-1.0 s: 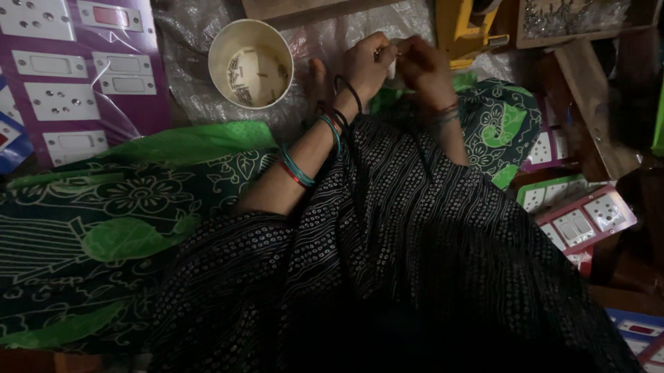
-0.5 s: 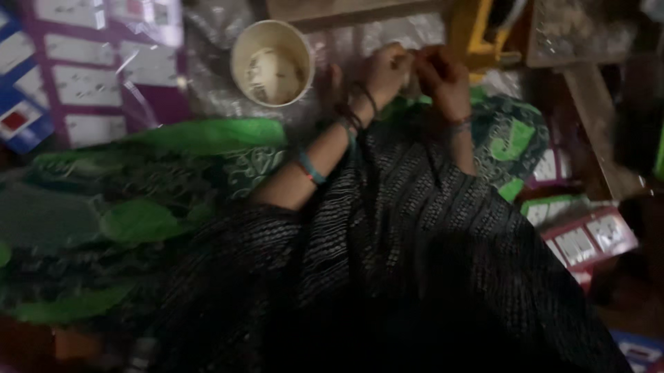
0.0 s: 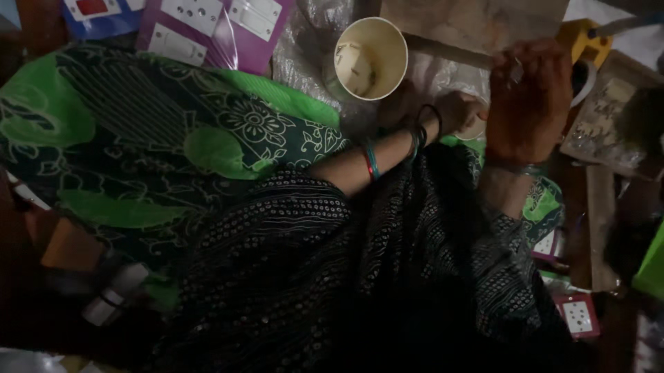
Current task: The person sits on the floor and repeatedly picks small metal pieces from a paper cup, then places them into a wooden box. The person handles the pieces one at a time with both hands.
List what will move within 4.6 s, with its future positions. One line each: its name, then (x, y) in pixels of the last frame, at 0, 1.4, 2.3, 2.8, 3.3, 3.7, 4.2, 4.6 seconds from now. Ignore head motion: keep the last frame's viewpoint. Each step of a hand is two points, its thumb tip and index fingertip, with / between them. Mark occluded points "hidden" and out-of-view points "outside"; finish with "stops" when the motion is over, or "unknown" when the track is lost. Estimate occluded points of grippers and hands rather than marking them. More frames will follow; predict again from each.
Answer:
bunch of small metal screws: hidden (440, 128) (433, 110) (431, 109) (428, 108) (426, 107) stops
left hand: (485, 111)/(495, 113) (456, 103)/(451, 128) (447, 106)/(441, 112) (469, 95)/(468, 88) (453, 103)/(455, 109) (442, 109)/(435, 113) stops
right hand: (545, 67)/(534, 61) (464, 121)/(463, 119) (459, 109)/(458, 104) (465, 79)/(454, 90) (447, 109)/(450, 113) (453, 120)/(452, 112) (445, 118)/(447, 110) (451, 114)/(453, 108)

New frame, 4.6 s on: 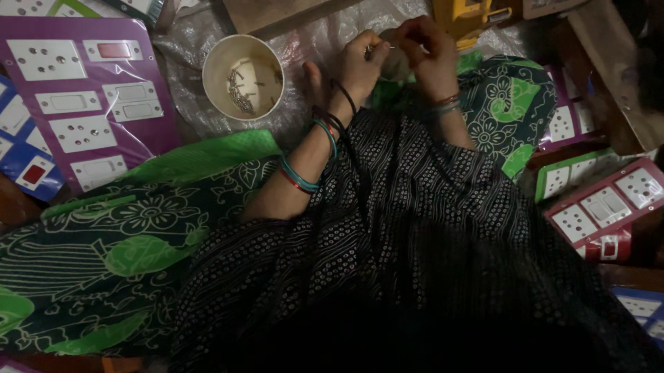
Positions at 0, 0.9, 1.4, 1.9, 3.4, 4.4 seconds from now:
bunch of small metal screws: (371, 51) (382, 68) (376, 53) (364, 51) (383, 21) (387, 23)
left hand: (388, 42)/(383, 49) (381, 33)/(391, 56) (394, 44)/(393, 53) (382, 42)/(380, 53) (394, 16)/(388, 20) (397, 18)/(391, 21)
right hand: (400, 46)/(398, 38) (387, 57)/(390, 53) (396, 53)/(397, 48) (384, 38)/(382, 42) (406, 17)/(404, 15) (410, 26)/(405, 15)

